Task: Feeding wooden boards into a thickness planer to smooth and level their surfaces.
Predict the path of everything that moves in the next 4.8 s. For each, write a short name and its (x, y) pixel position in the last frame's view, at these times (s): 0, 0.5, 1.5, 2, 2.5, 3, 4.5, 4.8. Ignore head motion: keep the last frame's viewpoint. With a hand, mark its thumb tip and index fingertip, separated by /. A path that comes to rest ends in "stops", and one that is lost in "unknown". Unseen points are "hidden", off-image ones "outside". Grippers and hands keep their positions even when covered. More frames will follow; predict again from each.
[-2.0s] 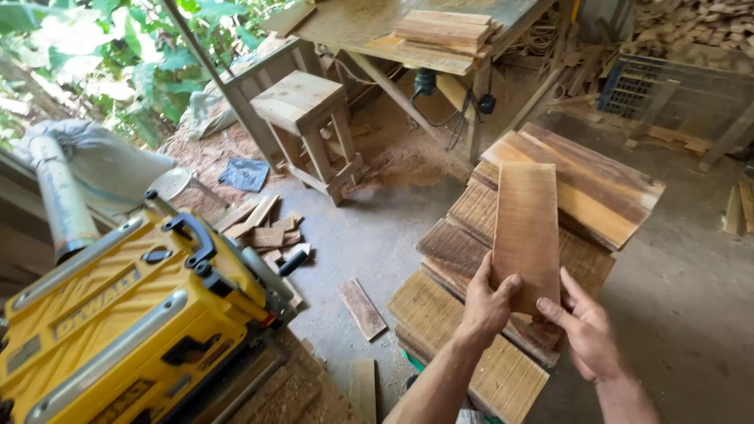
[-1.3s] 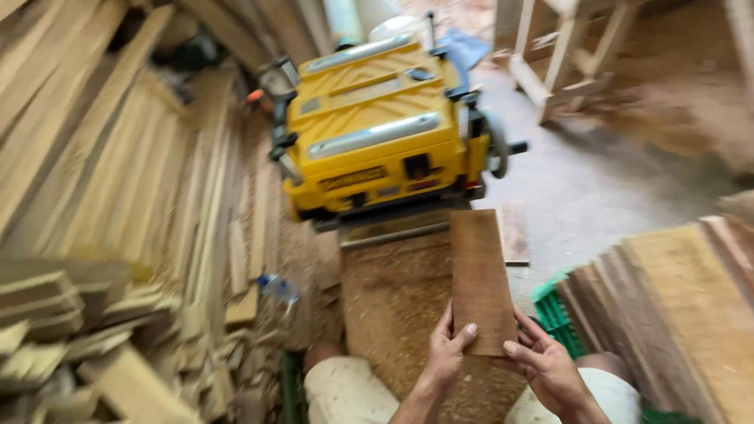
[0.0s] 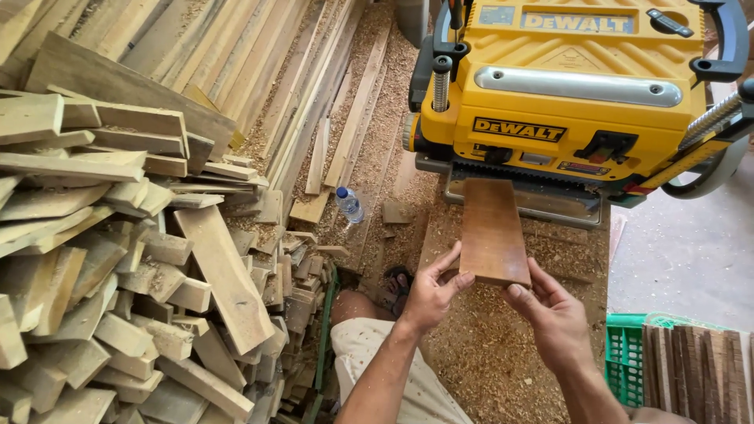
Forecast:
reddish-brown wooden board: (492, 232) (485, 222) (491, 191) (491, 181) hidden hidden hidden hidden
left hand: (473, 275)/(461, 243) (468, 279)/(455, 249) (479, 216)/(467, 198) (477, 209)/(471, 191) (478, 234)/(473, 201) (478, 242)/(472, 204) stops
right hand: (512, 295)/(530, 260) (495, 283)/(503, 262) (505, 221)/(511, 207) (510, 215)/(511, 205) (526, 242)/(524, 212) (529, 248)/(525, 212) (527, 249)/(522, 212) (526, 249)/(521, 218)

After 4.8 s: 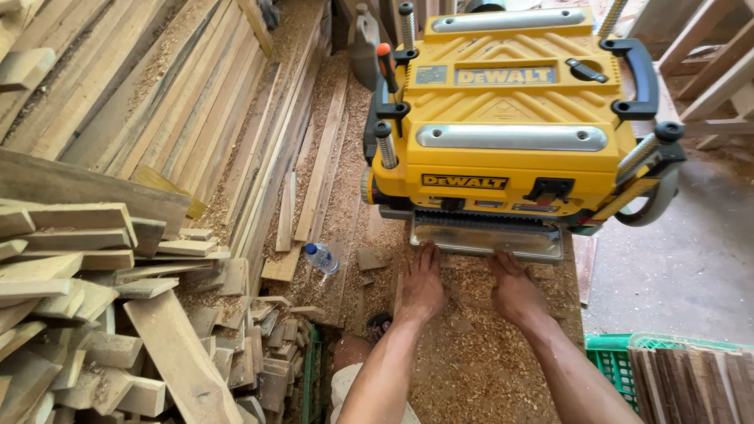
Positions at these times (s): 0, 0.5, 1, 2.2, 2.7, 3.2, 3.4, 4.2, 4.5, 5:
tan board with dark edge: hidden outside outside outside (597, 372) (511, 338) (513, 338) (468, 301) (460, 286) (459, 258)
left hand: (446, 290)/(437, 249) (571, 340)/(567, 301) outside outside outside/(553, 367) (494, 357)/(469, 326) (491, 358)/(472, 327) (477, 382)/(440, 331) (457, 358)/(437, 318) (453, 312)/(434, 277)
right hand: (497, 289)/(488, 257) (626, 389)/(629, 363) outside outside outside/(614, 388) (554, 354)/(524, 343) (558, 354)/(528, 343) (478, 377)/(503, 326) (473, 360)/(471, 319) (470, 314)/(469, 281)

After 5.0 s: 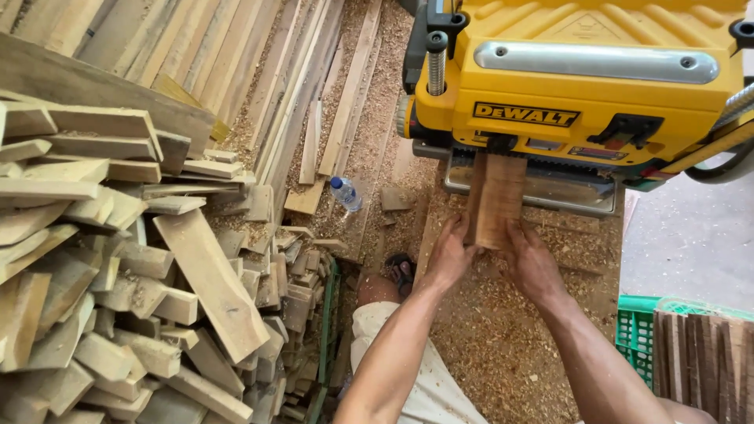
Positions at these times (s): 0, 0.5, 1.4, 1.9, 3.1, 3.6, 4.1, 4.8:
tan board with dark edge: (496, 200) (501, 186) (504, 167) hidden hidden hidden hidden hidden
left hand: (484, 254)/(467, 217) (486, 222)/(473, 193) (486, 194)/(477, 180) (478, 211)/(477, 183) (485, 232)/(476, 186) (481, 235)/(475, 189) (481, 233)/(475, 187) (673, 359)/(679, 317)
right hand: (501, 258)/(504, 225) (514, 225)/(515, 202) (522, 193)/(522, 181) (534, 212)/(533, 194) (542, 232)/(536, 192) (536, 234)/(535, 195) (535, 236)/(533, 195) (723, 382)/(743, 354)

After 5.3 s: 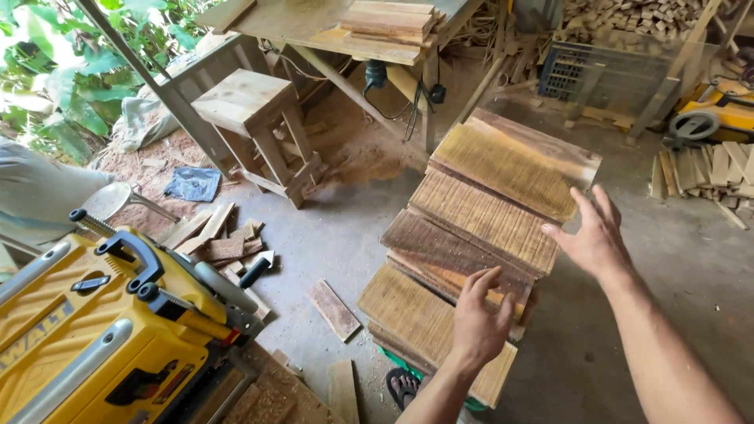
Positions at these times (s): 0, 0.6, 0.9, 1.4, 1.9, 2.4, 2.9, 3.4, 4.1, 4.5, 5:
yellowish wooden board: (502, 172) (494, 217) (495, 235) (368, 351) outside outside outside outside outside outside outside
left hand: (511, 294)/(500, 269) (503, 258)/(485, 247) (486, 266)/(450, 247) (367, 406)/(366, 382) outside outside outside outside outside outside outside
right hand: (546, 228)/(575, 189) (515, 283)/(533, 237) (525, 281)/(520, 258) outside/(383, 380) outside outside outside outside outside outside outside

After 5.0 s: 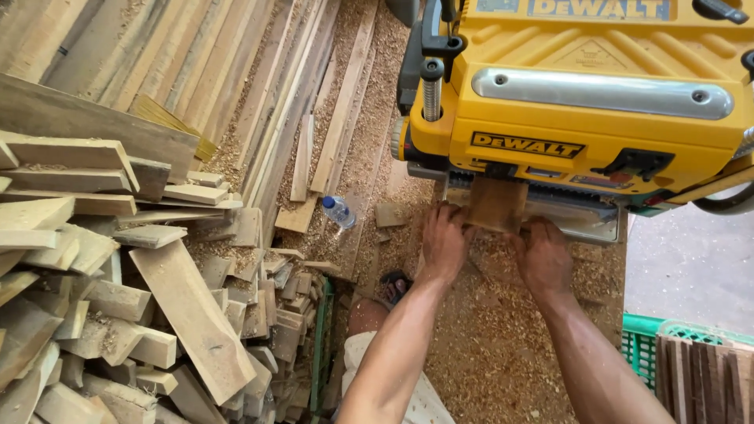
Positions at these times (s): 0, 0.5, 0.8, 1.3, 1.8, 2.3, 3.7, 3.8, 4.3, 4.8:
yellowish wooden board: (496, 204) (498, 197) (499, 194) (499, 187) hidden hidden hidden hidden hidden hidden
left hand: (479, 226)/(468, 209) (485, 215)/(470, 208) (484, 206)/(470, 199) (489, 193)/(473, 191) (484, 187)/(471, 192) (482, 225)/(472, 204) (478, 256)/(470, 212) stops
right hand: (508, 238)/(527, 226) (509, 222)/(526, 228) (511, 216)/(529, 225) (512, 203)/(533, 216) (512, 191)/(535, 204) (515, 193)/(535, 207) (589, 281)/(579, 235) (587, 281)/(578, 235) (590, 282)/(579, 236) (578, 279)/(573, 240)

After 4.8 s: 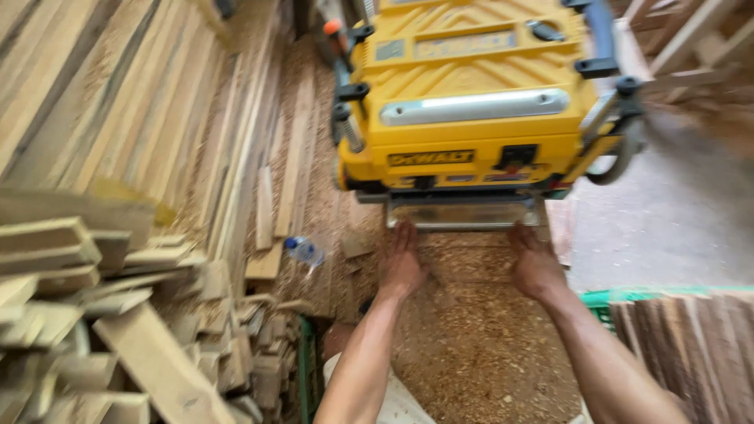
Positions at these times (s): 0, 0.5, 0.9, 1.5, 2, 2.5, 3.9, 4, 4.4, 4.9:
dark brown board with orange streak: hidden outside outside outside (695, 310) (453, 282) (430, 246) (430, 243) (430, 227) (430, 216)
left hand: (427, 266)/(413, 228) (678, 369)/(668, 320) outside outside (669, 363)/(622, 303) (457, 319)/(424, 294) (426, 305)/(405, 275) (431, 296)/(412, 266) (425, 266)/(409, 244) (424, 243)/(411, 223)
right hand: (520, 266)/(508, 233) outside outside outside (711, 384)/(691, 336) (469, 318)/(469, 292) (451, 305)/(447, 280) (447, 298)/(446, 272) (447, 265)/(448, 246) (449, 244)/(450, 229)

